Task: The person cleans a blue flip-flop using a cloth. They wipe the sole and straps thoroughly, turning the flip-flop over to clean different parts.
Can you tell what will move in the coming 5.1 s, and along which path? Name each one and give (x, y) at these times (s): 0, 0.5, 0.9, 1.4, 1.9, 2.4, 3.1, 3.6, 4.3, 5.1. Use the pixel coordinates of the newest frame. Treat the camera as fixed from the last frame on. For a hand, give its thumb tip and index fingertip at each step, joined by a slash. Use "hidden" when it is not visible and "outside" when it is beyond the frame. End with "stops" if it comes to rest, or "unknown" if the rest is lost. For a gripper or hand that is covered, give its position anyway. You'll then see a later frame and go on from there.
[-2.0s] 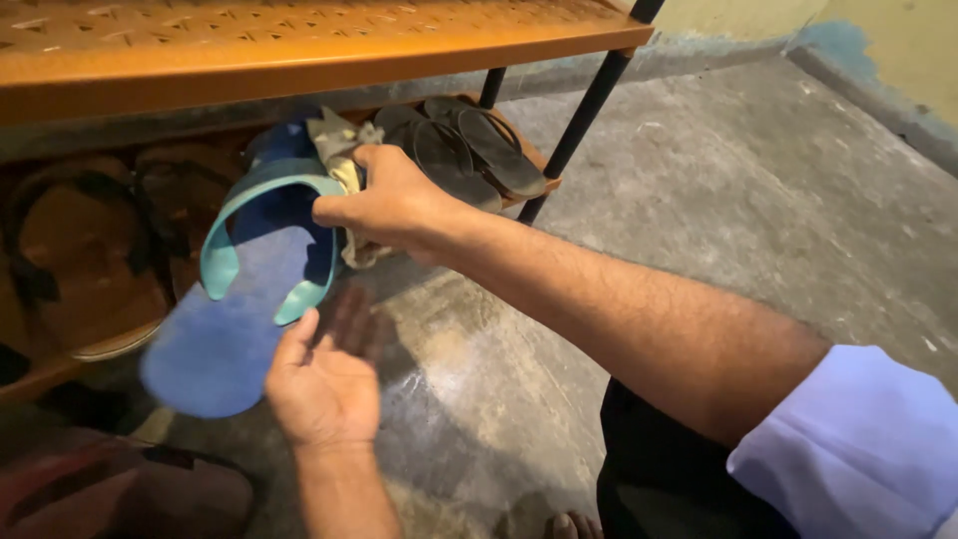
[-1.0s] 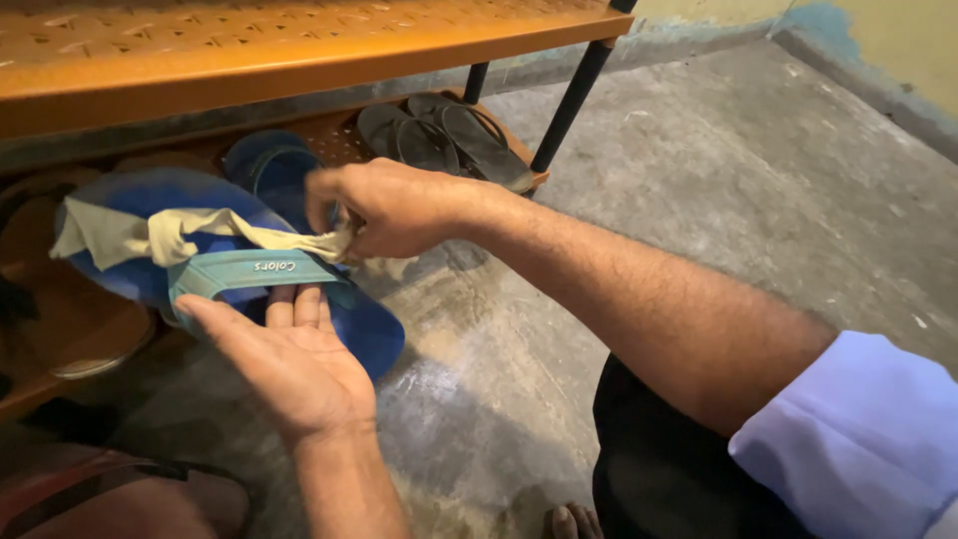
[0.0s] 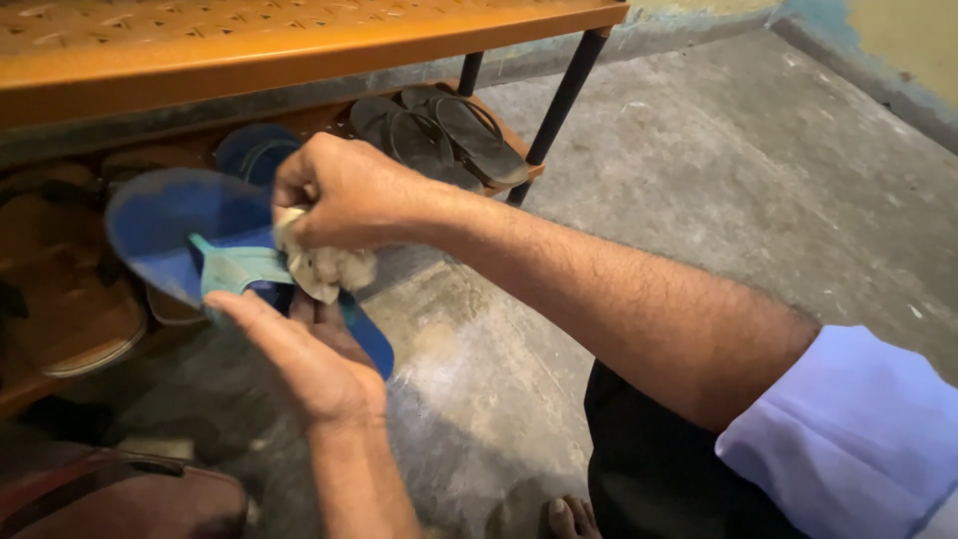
blue flip-flop with teal straps: (251, 273) (253, 280) (255, 283) (266, 296) (258, 301) (278, 287) (298, 264) (264, 300) (276, 289) (236, 327)
pale yellow cloth: (320, 260) (306, 260) (265, 247) (266, 266) (332, 278) (209, 277) (257, 208) (282, 258) (226, 218) (294, 238)
left hand: (214, 314)/(251, 269) (211, 314)/(251, 275) (219, 307)/(257, 245) (211, 327)/(247, 269) (155, 368)/(203, 289) (232, 322)/(274, 246) (260, 291)/(287, 259) (162, 334)/(215, 299) (265, 274)/(277, 241) (176, 280)/(246, 268)
right hand: (299, 234)/(298, 231) (276, 256)/(279, 242) (261, 263)/(247, 238) (282, 280)/(267, 251) (354, 288)/(349, 275) (255, 297)/(207, 294) (292, 205)/(246, 193) (304, 277)/(290, 260) (256, 233)/(252, 222) (305, 244)/(304, 227)

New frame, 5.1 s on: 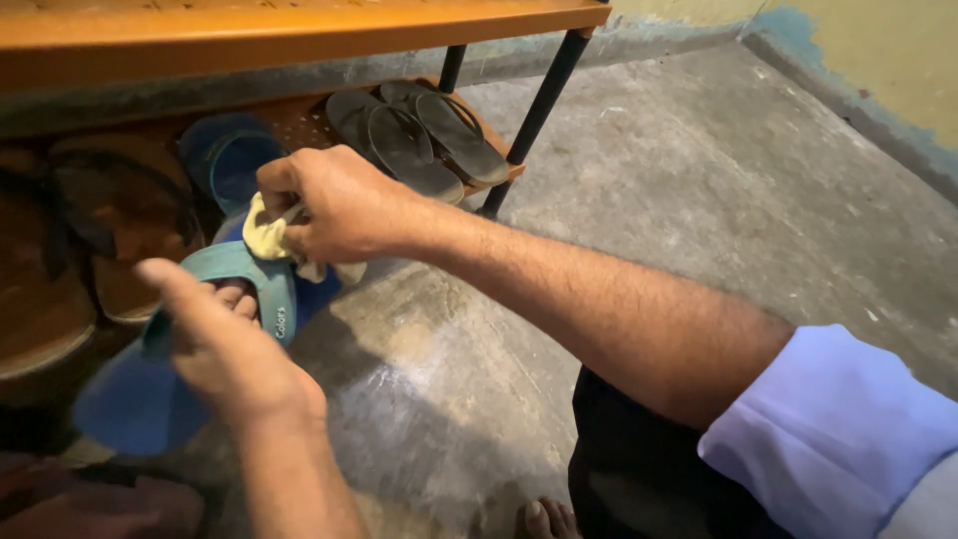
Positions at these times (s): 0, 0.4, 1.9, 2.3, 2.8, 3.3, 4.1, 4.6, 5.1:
blue flip-flop with teal straps: (210, 326) (248, 286) (203, 337) (232, 310) (261, 266) (221, 308) (173, 369) (158, 350) (159, 354)
pale yellow cloth: (274, 234) (287, 228) (246, 214) (223, 210) (279, 272) (209, 281) (221, 279) (260, 275) (265, 285)
left hand: (144, 277)/(222, 264) (206, 282)/(236, 266) (329, 280)/(244, 246) (240, 254)/(241, 229) (228, 193)/(276, 201) (148, 251)/(183, 254) (133, 252)/(215, 269) (108, 231)/(219, 250) (113, 245)/(205, 264)
right hand: (285, 240)/(285, 223) (307, 233)/(283, 209) (285, 226)/(240, 207) (283, 291)/(208, 240) (268, 245)/(250, 225) (205, 279)/(188, 241) (245, 282)/(216, 257) (260, 268)/(237, 250) (261, 271)/(241, 249)

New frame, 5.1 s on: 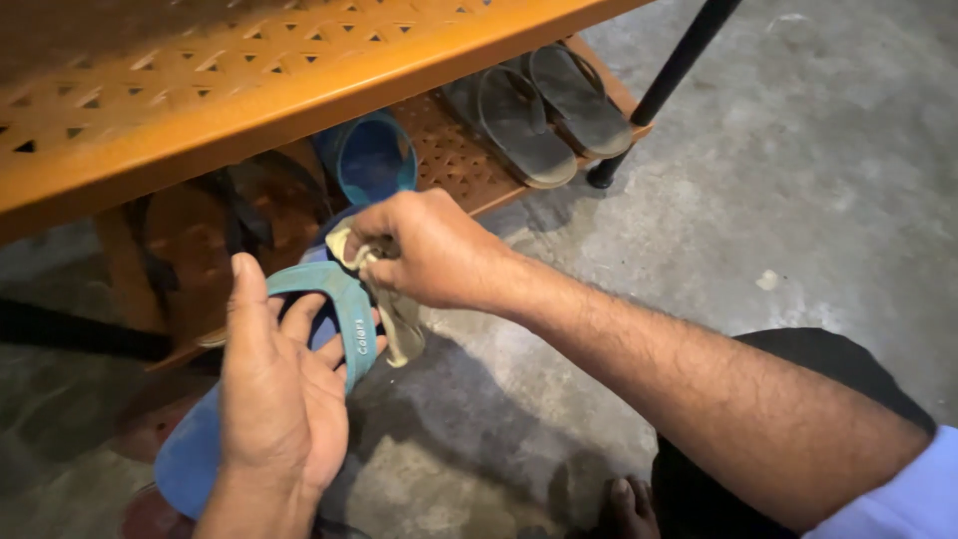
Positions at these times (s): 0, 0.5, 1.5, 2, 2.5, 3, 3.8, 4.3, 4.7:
blue flip-flop with teal straps: (284, 356) (289, 365) (351, 322) (308, 315) (310, 311) (305, 350) (290, 353) (270, 373) (259, 375)
pale yellow cloth: (371, 277) (324, 249) (324, 241) (348, 309) (326, 292) (359, 227) (351, 328) (382, 271) (344, 276)
left hand: (235, 270)/(318, 257) (240, 263)/(310, 249) (274, 266)/(357, 251) (148, 269)/(244, 280) (238, 281)/(273, 264) (320, 290)/(328, 303) (284, 297)/(295, 302) (287, 313)/(310, 346) (308, 304)/(331, 350)
right hand: (367, 264)/(348, 241) (340, 302)/(343, 268) (337, 261)/(321, 226) (367, 347)/(360, 316) (356, 336)/(342, 301) (366, 218)/(353, 182) (363, 364)/(349, 316) (391, 280)/(386, 250) (354, 310)/(343, 282)

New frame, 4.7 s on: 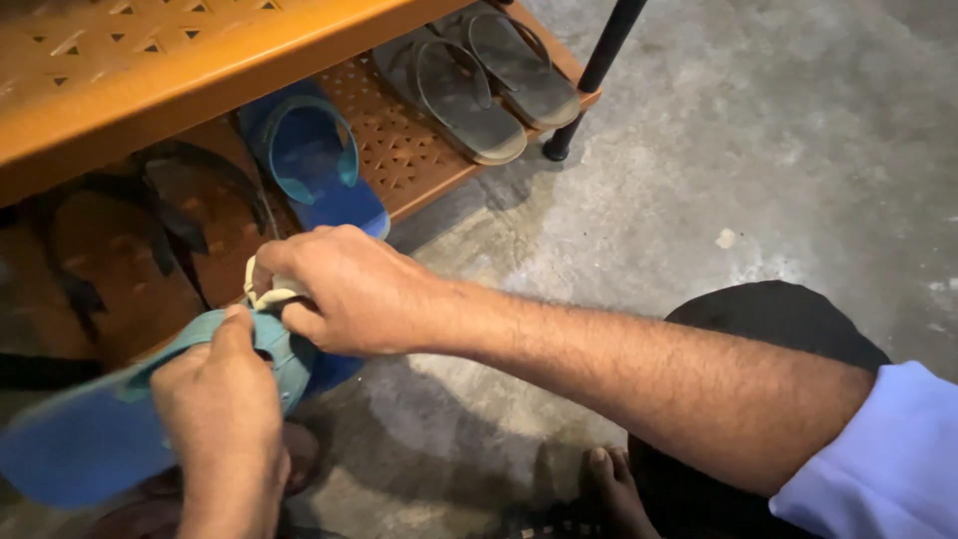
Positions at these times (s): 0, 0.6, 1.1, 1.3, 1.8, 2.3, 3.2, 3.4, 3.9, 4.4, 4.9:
blue flip-flop with teal straps: (187, 397) (234, 297) (183, 349) (196, 337) (183, 334) (156, 303) (150, 308) (121, 320) (169, 312) (127, 326) (124, 315)
pale yellow cloth: (266, 284) (329, 259) (284, 267) (268, 295) (238, 239) (264, 282) (269, 250) (314, 251) (246, 267) (302, 333) (320, 263)
left hand: (238, 316)/(267, 362) (224, 291)/(213, 329) (202, 305)/(218, 323) (230, 319)/(226, 335) (235, 327)/(186, 349) (239, 310)/(117, 359) (243, 304)/(122, 347) (190, 294)/(87, 356) (261, 308)/(162, 357) (173, 307)/(94, 378) (218, 308)/(100, 369)
right hand: (281, 319)/(267, 290) (307, 300)/(324, 263) (293, 356)/(251, 305) (293, 381)/(240, 336) (272, 277)/(270, 252) (266, 304)/(270, 247) (298, 277)/(270, 231) (336, 265)/(322, 228) (273, 282)/(253, 245) (320, 335)/(316, 294) (338, 273)/(318, 239)

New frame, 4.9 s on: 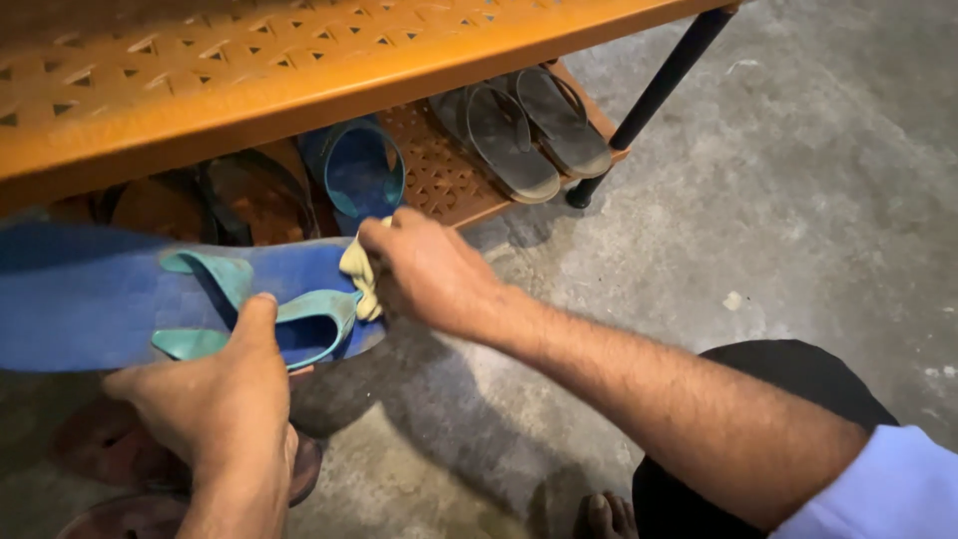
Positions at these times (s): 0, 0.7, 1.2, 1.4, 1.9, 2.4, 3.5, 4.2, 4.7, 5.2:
blue flip-flop with teal straps: (180, 299) (256, 295) (270, 292) (275, 304) (286, 298) (325, 309) (334, 344) (329, 317) (330, 329) (317, 316)
pale yellow cloth: (364, 273) (347, 279) (345, 271) (353, 290) (360, 294) (352, 242) (328, 273) (362, 323) (274, 309) (283, 271)
left hand: (265, 303)/(145, 348) (332, 313)/(205, 333) (333, 314)/(217, 326) (340, 306)/(224, 322) (342, 314)/(230, 328) (373, 334)/(264, 331) (323, 337)/(289, 353) (330, 332)/(299, 345) (320, 331)/(295, 335) (324, 325)/(288, 336)
right hand: (378, 284)/(365, 250) (354, 284)/(353, 252) (341, 285)/(346, 262) (337, 276)/(351, 255) (348, 282)/(342, 253) (344, 242)/(347, 219) (329, 276)/(334, 247) (358, 328)/(353, 310) (347, 306)/(340, 279) (298, 321)/(302, 276)

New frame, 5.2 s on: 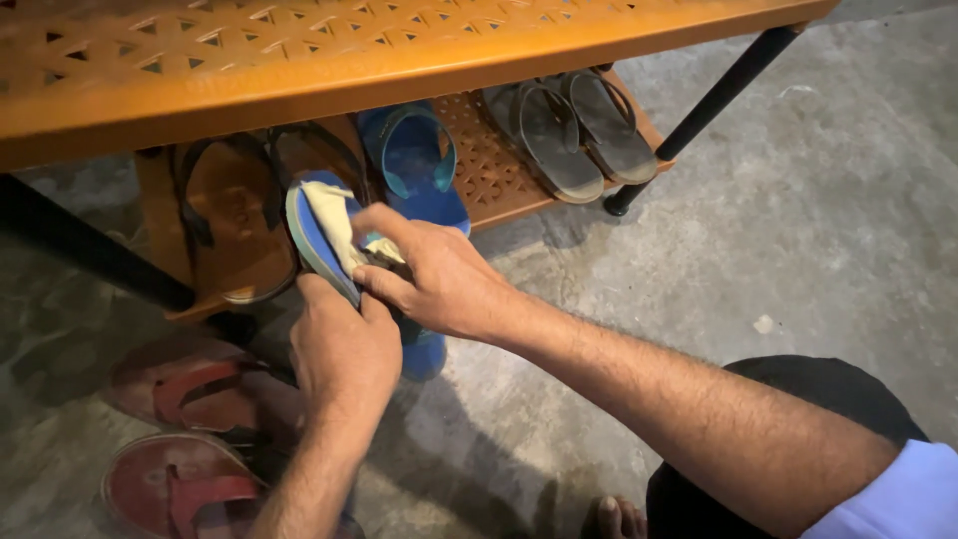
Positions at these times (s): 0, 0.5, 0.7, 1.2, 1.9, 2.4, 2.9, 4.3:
blue flip-flop with teal straps: (367, 281) (362, 269) (383, 287) (381, 279) (383, 281) (375, 282) (386, 284) (351, 245)
pale yellow cloth: (344, 232) (409, 257) (376, 251) (380, 251) (368, 238) (369, 245) (350, 227) (370, 222)
left hand: (373, 290)/(336, 298) (364, 287)/(327, 294) (379, 297)/(345, 299) (381, 288)/(345, 292) (384, 299)/(353, 286) (376, 295)/(343, 285) (380, 284)/(350, 272) (364, 267)/(335, 274)
right hand: (354, 281)/(361, 239) (401, 264)/(396, 225) (380, 266)/(336, 198) (389, 260)/(373, 221) (380, 272)/(361, 221) (376, 269)/(367, 244) (370, 260)/(363, 233) (384, 263)/(381, 248)

